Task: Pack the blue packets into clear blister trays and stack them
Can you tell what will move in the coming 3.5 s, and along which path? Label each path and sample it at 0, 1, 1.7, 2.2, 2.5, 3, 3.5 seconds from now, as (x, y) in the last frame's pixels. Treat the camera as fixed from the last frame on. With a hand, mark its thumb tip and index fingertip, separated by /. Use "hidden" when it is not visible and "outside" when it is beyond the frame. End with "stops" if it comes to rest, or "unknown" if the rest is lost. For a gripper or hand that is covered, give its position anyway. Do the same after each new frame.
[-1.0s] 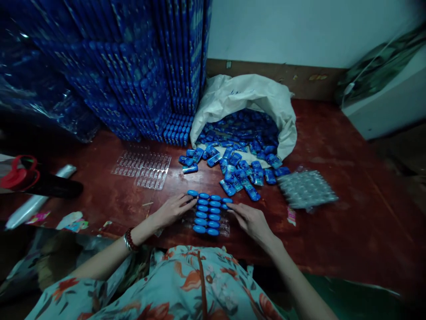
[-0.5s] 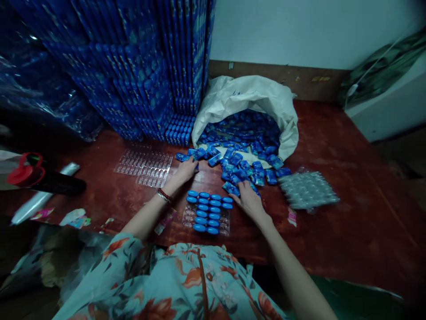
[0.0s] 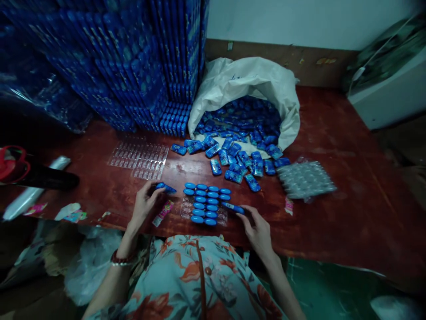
blue packet: (166, 188) (188, 194) (189, 192) stops
blue packet: (233, 207) (224, 200) (222, 199) (224, 196) stops
blue packet: (179, 149) (179, 149) (179, 149) (187, 158) (183, 169) (167, 208) (188, 203)
blue packet: hidden (233, 176) (233, 176) (234, 186) (250, 206) (222, 213) (223, 210)
left hand: (165, 187)/(164, 184) (179, 205)/(190, 199) (178, 192)/(186, 185) (189, 161)/(189, 155) (185, 171)/(185, 165) (173, 209)/(172, 200) (177, 209)/(186, 202)
right hand: (241, 214)/(239, 207) (231, 210)/(223, 211) (232, 204)/(222, 194) (233, 190)/(233, 181) (247, 202)/(249, 198) (232, 218)/(224, 211) (222, 217)/(220, 216)

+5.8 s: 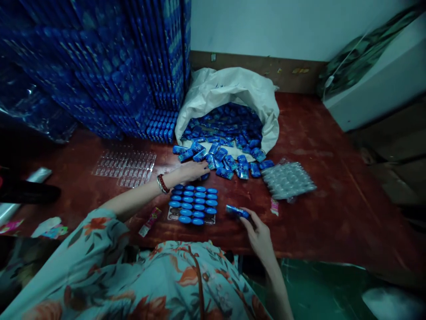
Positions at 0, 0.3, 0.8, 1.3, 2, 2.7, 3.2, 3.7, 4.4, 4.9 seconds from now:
blue packet: hidden (189, 174) (158, 217) (172, 215) (170, 212) stops
blue packet: (238, 212) (217, 220) (208, 220) stops
blue packet: hidden hidden hidden (183, 156) (183, 156) (166, 181) (156, 219) (171, 221) (168, 224) (167, 223)
blue packet: hidden hidden hidden hidden (223, 173) (228, 219) (207, 227) stops
right hand: (240, 215)/(238, 209) (225, 227)/(216, 218) (217, 223)/(207, 220) (216, 225)/(208, 222) (224, 199)/(220, 192) (225, 223)/(227, 211) (217, 233)/(210, 222) (216, 234)/(203, 229) stops

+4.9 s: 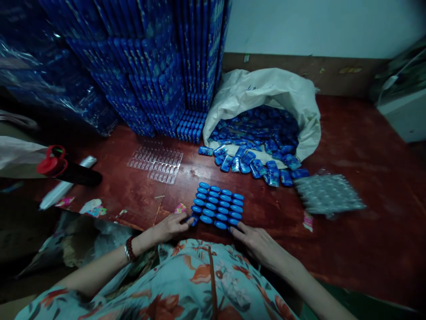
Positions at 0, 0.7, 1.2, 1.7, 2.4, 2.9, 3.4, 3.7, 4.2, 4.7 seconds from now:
clear blister tray: (217, 209) (215, 208) (202, 174) (190, 145) (191, 108) stops
clear blister tray: (166, 166) (166, 166) (166, 166) (166, 166) (164, 169) (211, 193) (215, 204) (218, 213) (221, 212) (219, 217)
blue packet: hidden hidden hidden hidden hidden hidden (231, 170) (234, 176) (231, 173) (249, 195)
left hand: (188, 224)/(190, 226) (191, 213)/(192, 198) unknown
right hand: (245, 238)/(229, 233) (234, 227)/(230, 213) unknown

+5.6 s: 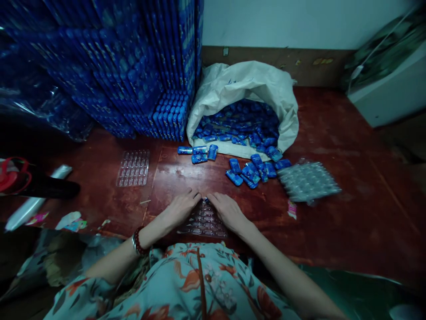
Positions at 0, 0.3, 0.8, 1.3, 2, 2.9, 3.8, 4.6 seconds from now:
blue packet: (199, 158) (199, 158) (199, 158) (199, 158) (179, 186) (199, 206) (195, 199) (195, 199)
blue packet: (234, 178) (234, 178) (234, 178) (234, 178) (233, 212) (209, 206) stops
blue packet: (212, 152) (212, 152) (212, 152) (212, 152) (212, 152) (212, 152) (215, 149) (184, 214)
blue packet: (235, 165) (235, 165) (235, 165) (235, 165) (235, 165) (235, 165) (226, 170) (212, 213)
left hand: (191, 202)/(200, 200) (196, 202)/(202, 200) (189, 206)/(198, 202) (198, 188)/(202, 175) (178, 187)/(177, 184) (193, 214)/(203, 209) (218, 155)/(218, 146) (180, 214)/(180, 209)
right hand: (215, 203)/(205, 197) (212, 204)/(203, 195) (210, 205)/(200, 196) (229, 187)/(225, 178) (238, 216)/(239, 209) (206, 213)/(204, 209) (223, 175)/(229, 164) (223, 218)/(211, 211)

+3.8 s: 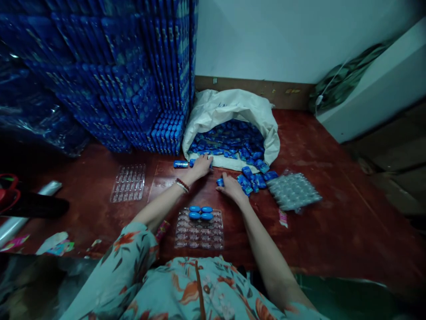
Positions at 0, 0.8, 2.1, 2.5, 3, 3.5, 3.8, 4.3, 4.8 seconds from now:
clear blister tray: (200, 228) (200, 228) (200, 228) (200, 228) (200, 228) (200, 228) (200, 228) (204, 212) (200, 215)
blue packet: (194, 209) (194, 209) (194, 209) (194, 209) (194, 209) (194, 209) (194, 209) (201, 194) (199, 195)
blue packet: (206, 210) (206, 210) (206, 210) (206, 210) (206, 210) (206, 210) (206, 210) (211, 197) (210, 199)
blue packet: (194, 215) (194, 215) (194, 215) (194, 215) (194, 215) (194, 215) (194, 215) (200, 200) (197, 201)
blue packet: (206, 216) (206, 216) (206, 216) (206, 216) (206, 216) (206, 216) (206, 216) (210, 203) (209, 205)
blue packet: (210, 163) (183, 227) (192, 214) (192, 214) (192, 214) (192, 214) (192, 214) (200, 205) (196, 207)
blue packet: (220, 182) (209, 225) (203, 220) (203, 220) (203, 220) (203, 220) (203, 220) (209, 209) (207, 210)
blue packet: (180, 164) (180, 164) (177, 163) (166, 195) (185, 225) (190, 220) (193, 217) (197, 213) (194, 212)
blue packet: (193, 163) (193, 163) (187, 164) (232, 198) (202, 230) (204, 225) (206, 221) (208, 216) (205, 217)
left hand: (212, 168)/(212, 160) (178, 228)/(177, 223) (184, 167)/(182, 160) (164, 198)/(166, 191) (178, 229)/(186, 221) (189, 231)/(196, 225) (194, 223)/(202, 217) (195, 216)/(199, 204) (190, 187)/(192, 185)
right hand: (218, 187)/(223, 177) (220, 231)/(208, 224) (191, 167)/(190, 160) (230, 202)/(227, 193) (212, 236)/(202, 231) (202, 230)/(198, 227) (205, 222)/(202, 219) (241, 179)/(245, 171) (228, 179)/(227, 174)

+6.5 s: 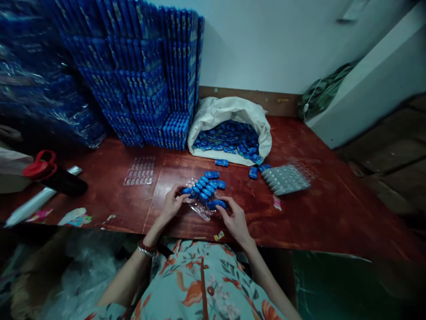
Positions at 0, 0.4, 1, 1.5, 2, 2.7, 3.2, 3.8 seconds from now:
clear blister tray: (202, 199) (203, 193) (203, 193) (203, 188) stops
blue packet: (204, 180) (204, 177) (201, 174) (203, 169) stops
blue packet: (213, 185) (212, 181) (211, 176) (212, 171) stops
blue packet: (202, 183) (202, 180) (200, 179) (202, 174) stops
blue packet: (210, 188) (210, 185) (210, 181) (211, 176) stops
blue packet: (207, 192) (208, 189) (209, 186) (209, 182) stops
blue packet: (204, 196) (206, 193) (208, 191) stops
blue packet: (187, 191) (192, 193) (196, 192) stops
blue packet: (216, 204) (204, 202) (205, 195) stops
blue packet: (212, 175) (212, 175) (212, 175) (212, 175) (199, 165) (194, 201) (196, 196) (197, 195)
blue packet: (220, 185) (220, 185) (220, 185) (221, 178) (234, 185) (209, 204) (206, 198) (208, 197)
left hand: (188, 193)/(186, 187) (187, 194)/(195, 191) (195, 196)/(203, 193) (201, 166)/(201, 164) (198, 165)/(197, 162) (190, 204)/(193, 197) (185, 200)/(192, 199) (187, 166)/(188, 166)
right hand: (218, 205)/(217, 199) (211, 206)/(203, 200) (208, 198)/(200, 196) (226, 180)/(224, 177) (233, 184)/(236, 180) (213, 205)/(209, 200) (209, 201)/(207, 195) (259, 152)/(269, 153)

